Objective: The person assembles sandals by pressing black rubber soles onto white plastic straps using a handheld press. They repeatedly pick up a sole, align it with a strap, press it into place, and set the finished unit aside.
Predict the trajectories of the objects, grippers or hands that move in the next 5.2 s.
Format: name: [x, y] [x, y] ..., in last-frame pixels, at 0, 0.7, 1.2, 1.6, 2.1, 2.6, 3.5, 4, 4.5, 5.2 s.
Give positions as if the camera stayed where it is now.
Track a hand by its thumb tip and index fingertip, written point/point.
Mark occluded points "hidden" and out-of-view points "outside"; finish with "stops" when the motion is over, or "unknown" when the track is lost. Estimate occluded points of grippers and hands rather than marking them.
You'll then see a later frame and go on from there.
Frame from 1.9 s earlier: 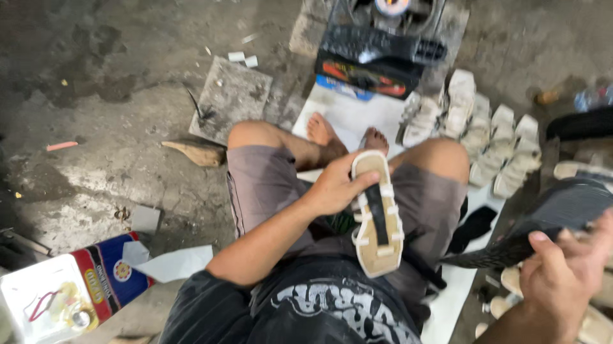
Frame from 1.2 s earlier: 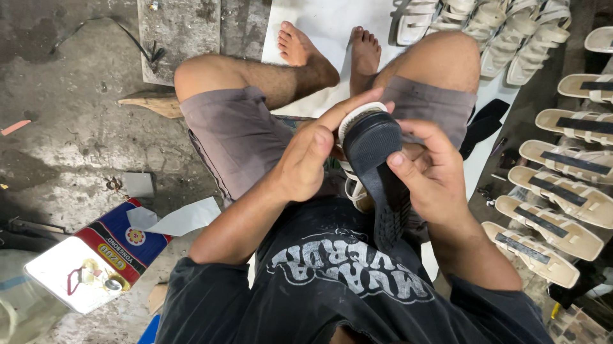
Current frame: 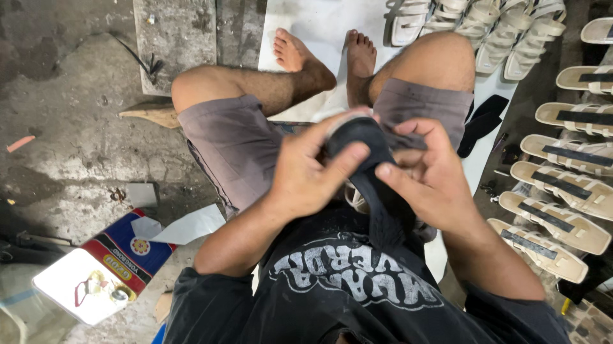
white strappy sandal upper: [354, 177] [385, 137] [380, 134] [390, 125] [407, 128] [405, 126] [389, 140] [360, 122] [347, 181] [400, 134]
black rubber sole: [372, 177] [409, 155] [400, 153] [409, 146] [407, 160] [398, 159] [377, 169] [358, 163] [353, 153] [404, 123]
left hand: [359, 146]/[357, 110] [368, 204]/[345, 145] [377, 177]/[357, 161] [381, 166]/[360, 149] [396, 153]/[397, 123] [381, 143]/[382, 122] [366, 155]/[368, 138] [358, 133]/[349, 123] [267, 123]/[267, 90] [430, 139]/[427, 119]
right hand: [387, 176]/[398, 139] [427, 142]/[444, 123] [408, 134]/[419, 112] [426, 116]/[434, 101] [407, 147]/[417, 129] [433, 138]/[441, 124] [416, 147]/[423, 138] [378, 145]/[382, 135] [407, 190]/[422, 154] [427, 147]/[444, 110]

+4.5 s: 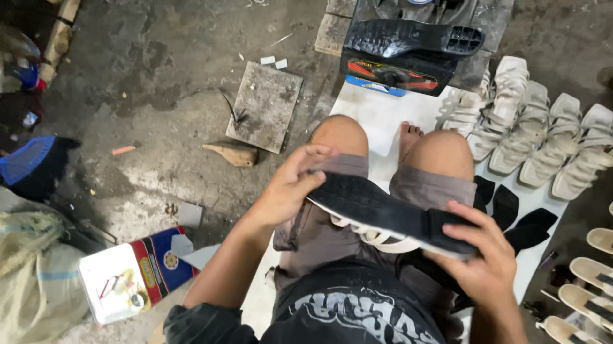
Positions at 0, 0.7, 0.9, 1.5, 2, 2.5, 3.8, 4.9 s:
white strappy sandal upper: [378, 234] [432, 206] [445, 205] [447, 203] [452, 209] [435, 205] [446, 256] [378, 241]
black rubber sole: [388, 212] [436, 198] [454, 199] [454, 197] [456, 200] [448, 200] [471, 215] [378, 209]
black-handled hammer: [446, 271] [446, 271] [446, 271] [446, 271] [446, 271] [446, 271] hidden [497, 280]
left hand: [323, 172]/[330, 149] [457, 214]/[455, 196] [454, 212]/[454, 196] [458, 205]/[451, 196] [459, 213]/[455, 201] [451, 212]/[451, 201] [441, 265]/[439, 225] [370, 214]/[377, 194]
right hand: [433, 259]/[450, 228] [457, 224]/[475, 195] [471, 224]/[484, 196] [468, 218]/[477, 195] [463, 220]/[473, 201] [471, 226]/[475, 204] [454, 273]/[461, 235] [455, 257]/[467, 243]

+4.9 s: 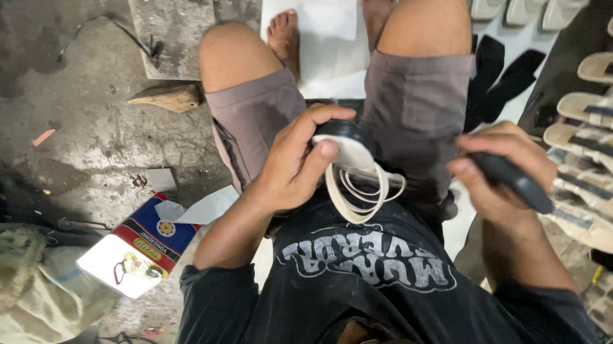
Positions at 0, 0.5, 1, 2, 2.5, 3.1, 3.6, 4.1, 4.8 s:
white strappy sandal upper: [356, 177] [365, 198] [363, 189] [407, 111] [365, 107] [371, 142] [375, 139] [379, 137] [377, 149]
black rubber sole: [347, 136] [359, 160] [346, 158] [370, 113] [381, 92] [395, 149] [396, 145] [397, 143] [397, 148]
black-handled hammer: [503, 174] [455, 210] [457, 196] [520, 126] [429, 175] [436, 213] [447, 185] [453, 172] [453, 195]
left hand: [338, 147]/[342, 115] [375, 182]/[361, 141] [345, 178]/[326, 135] [372, 122]/[369, 95] [377, 168]/[329, 68] [381, 197]/[354, 99] [384, 182]/[361, 98] [386, 171]/[360, 99] [384, 205]/[364, 113]
right hand: [452, 160]/[464, 140] [386, 186]/[397, 171] [405, 183]/[411, 166] [471, 122]/[475, 89] [388, 181]/[405, 144] [401, 205]/[405, 197] [409, 191]/[411, 181] [415, 179]/[416, 169] [412, 212]/[415, 200]

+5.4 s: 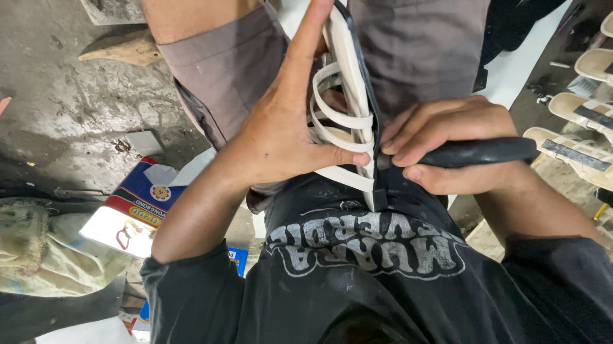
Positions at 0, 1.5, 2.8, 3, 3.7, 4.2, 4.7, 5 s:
white strappy sandal upper: [347, 115] [363, 130] [358, 121] [355, 126] [356, 129] [344, 151] [336, 133] [333, 124]
black rubber sole: [371, 105] [393, 114] [387, 91] [386, 93] [375, 119] [371, 162] [365, 152] [368, 154]
black-handled hammer: [458, 153] [498, 154] [488, 135] [504, 126] [487, 147] [444, 177] [446, 188] [452, 177]
left hand: [362, 164]/[313, 6] [384, 153]/[360, 29] [379, 136]/[381, 63] [375, 130]/[376, 84] [382, 170]/[398, 66] [367, 184]/[385, 136] [370, 193]/[392, 157] [376, 195]/[395, 157]
right hand: [403, 174]/[404, 160] [427, 171]/[430, 155] [426, 141]/[425, 127] [435, 138]/[438, 123] [423, 161]/[424, 148] [398, 189]/[399, 178] [402, 191]/[405, 185] [406, 195]/[403, 183]

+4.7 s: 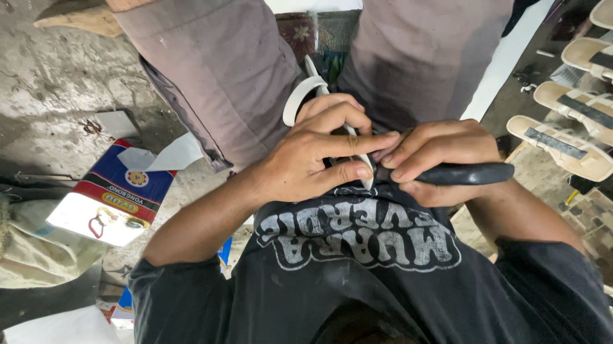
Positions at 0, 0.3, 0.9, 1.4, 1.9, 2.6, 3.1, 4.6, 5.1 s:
white strappy sandal upper: [330, 115] [327, 105] [328, 94] [355, 105] [361, 104] [372, 111] [374, 113] [385, 126] [387, 123]
black rubber sole: [362, 136] [366, 138] [348, 99] [372, 101] [377, 103] [395, 104] [395, 111] [406, 111] [407, 105]
black-handled hammer: [446, 175] [453, 164] [420, 185] [448, 169] [449, 181] [463, 150] [470, 166] [489, 132] [501, 115]
left hand: [366, 180]/[391, 142] [373, 182]/[394, 142] [349, 129]/[282, 8] [373, 170]/[347, 21] [378, 179]/[376, 18] [372, 166]/[413, 59] [364, 165]/[410, 59] [385, 130]/[400, 9] [385, 116]/[396, 6]
right hand: [399, 178]/[403, 171] [404, 182]/[402, 170] [374, 178]/[394, 154] [399, 177]/[402, 162] [401, 189]/[405, 175] [408, 165]/[407, 153] [422, 188]/[422, 176] [427, 150]/[428, 137] [432, 133]/[437, 120]

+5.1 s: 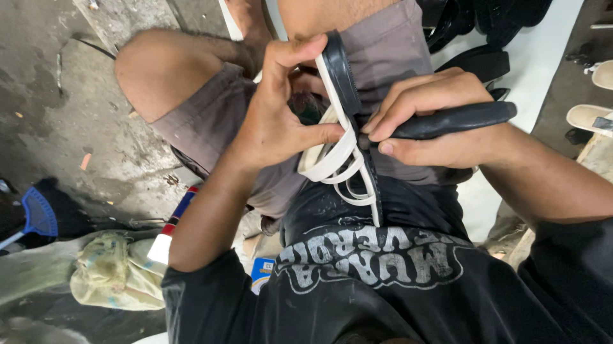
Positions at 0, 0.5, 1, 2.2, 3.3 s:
white strappy sandal upper: [343, 148] [343, 152] [336, 151] [289, 199] [292, 53]
black rubber sole: [357, 129] [359, 134] [351, 133] [316, 142] hidden
black-handled hammer: [441, 123] [442, 113] [446, 116] [395, 144] [395, 144]
left hand: [345, 140]/[317, 56] [344, 136]/[320, 61] [334, 118]/[308, 57] [308, 159]/[304, 117] [248, 65]/[233, 9]
right hand: [386, 150]/[383, 138] [385, 139]/[382, 126] [394, 137]/[381, 125] [330, 168]/[320, 99] [354, 68]/[350, 52]

